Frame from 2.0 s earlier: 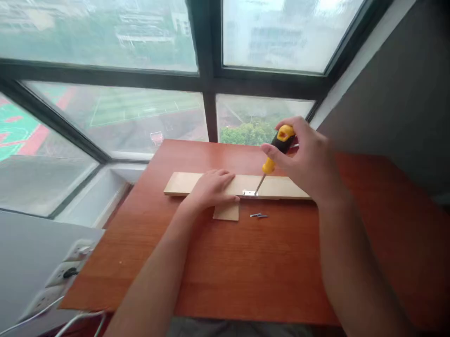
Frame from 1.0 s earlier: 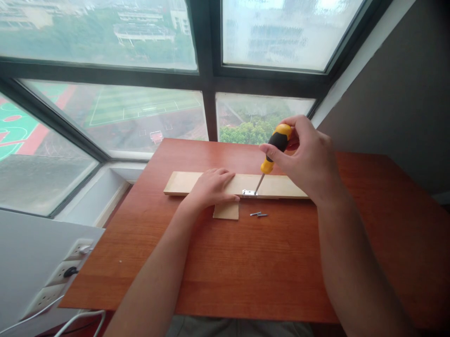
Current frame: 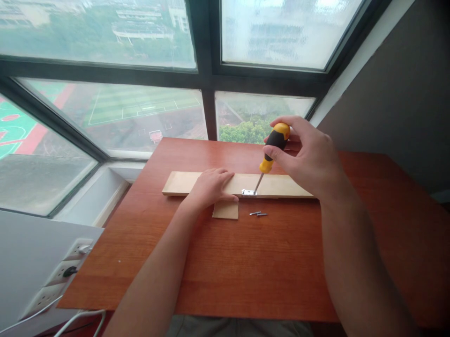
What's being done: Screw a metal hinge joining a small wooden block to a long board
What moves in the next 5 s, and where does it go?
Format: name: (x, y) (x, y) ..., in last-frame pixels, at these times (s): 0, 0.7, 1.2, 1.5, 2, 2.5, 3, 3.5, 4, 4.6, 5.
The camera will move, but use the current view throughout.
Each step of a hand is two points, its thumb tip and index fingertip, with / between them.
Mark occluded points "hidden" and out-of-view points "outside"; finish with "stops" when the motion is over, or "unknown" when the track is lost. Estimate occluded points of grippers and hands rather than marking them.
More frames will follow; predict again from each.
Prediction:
yellow and black screwdriver: (270, 155) (265, 156) (263, 157) (263, 159) (262, 160) (262, 160) (262, 161) (261, 155) (261, 156) (260, 154) (257, 155)
right hand: (266, 150)/(269, 127) (266, 150)/(267, 121) (265, 152)/(263, 125) (264, 154)/(261, 126) (263, 158)/(259, 127) (263, 158)/(259, 127) (261, 160)/(258, 128) (266, 151)/(262, 117) (256, 148)/(257, 121) (269, 137)/(258, 111) (264, 142)/(253, 112)

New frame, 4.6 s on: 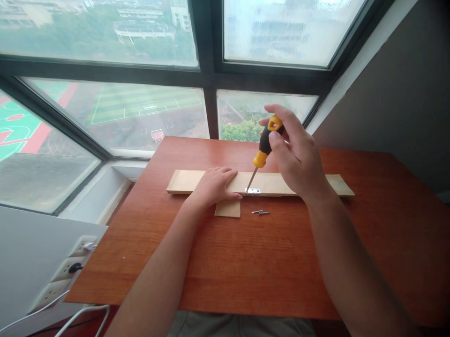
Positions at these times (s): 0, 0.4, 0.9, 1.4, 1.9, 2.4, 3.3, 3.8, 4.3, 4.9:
right hand: (273, 135)/(261, 108) (267, 139)/(256, 109) (258, 142)/(257, 113) (262, 141)/(259, 114) (264, 143)/(257, 113) (259, 146)/(261, 118) (259, 147)/(259, 114) (265, 145)/(258, 109) (262, 149)/(256, 116) (264, 146)/(257, 114)

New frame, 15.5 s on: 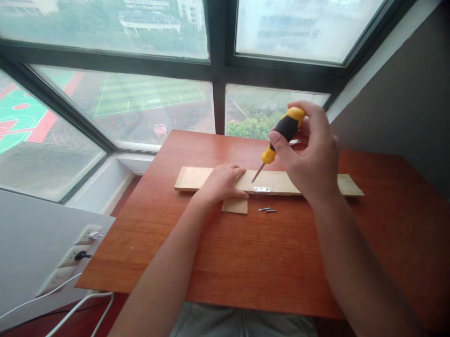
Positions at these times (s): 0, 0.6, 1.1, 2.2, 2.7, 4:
yellow and black screwdriver: (274, 146) (294, 150) (292, 177) (279, 188) (269, 203) (267, 202)
small wooden block: (235, 204) (235, 204) (235, 204) (246, 201) (249, 203) (260, 202)
left hand: (247, 197)/(246, 175) (245, 193)/(243, 172) (242, 188)/(241, 168) (246, 205)/(247, 193) (248, 207)/(250, 195) (245, 203)/(245, 206)
right hand: (272, 139)/(285, 110) (317, 148)/(315, 150) (285, 179)/(282, 175) (268, 190)/(263, 191) (266, 211)/(265, 209) (263, 209)/(265, 209)

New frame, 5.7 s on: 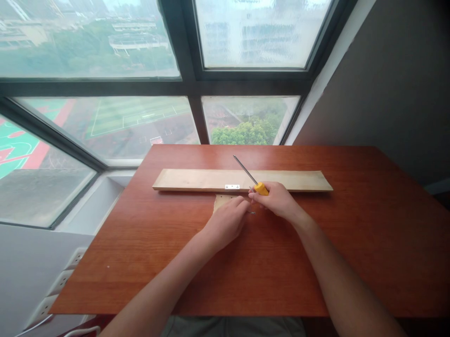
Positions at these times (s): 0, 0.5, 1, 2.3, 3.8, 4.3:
yellow and black screwdriver: (261, 188) (251, 197) (255, 191) stops
left hand: (245, 212)/(250, 214) (238, 204)/(236, 203) (223, 197)/(224, 197) (233, 216)/(219, 199) (237, 213)/(226, 190) (231, 208)/(218, 189)
right hand: (251, 195)/(251, 197) (240, 202)/(241, 206) (247, 195)/(250, 201) (246, 195)/(249, 200) (247, 196)/(249, 200) (245, 197)/(245, 201)

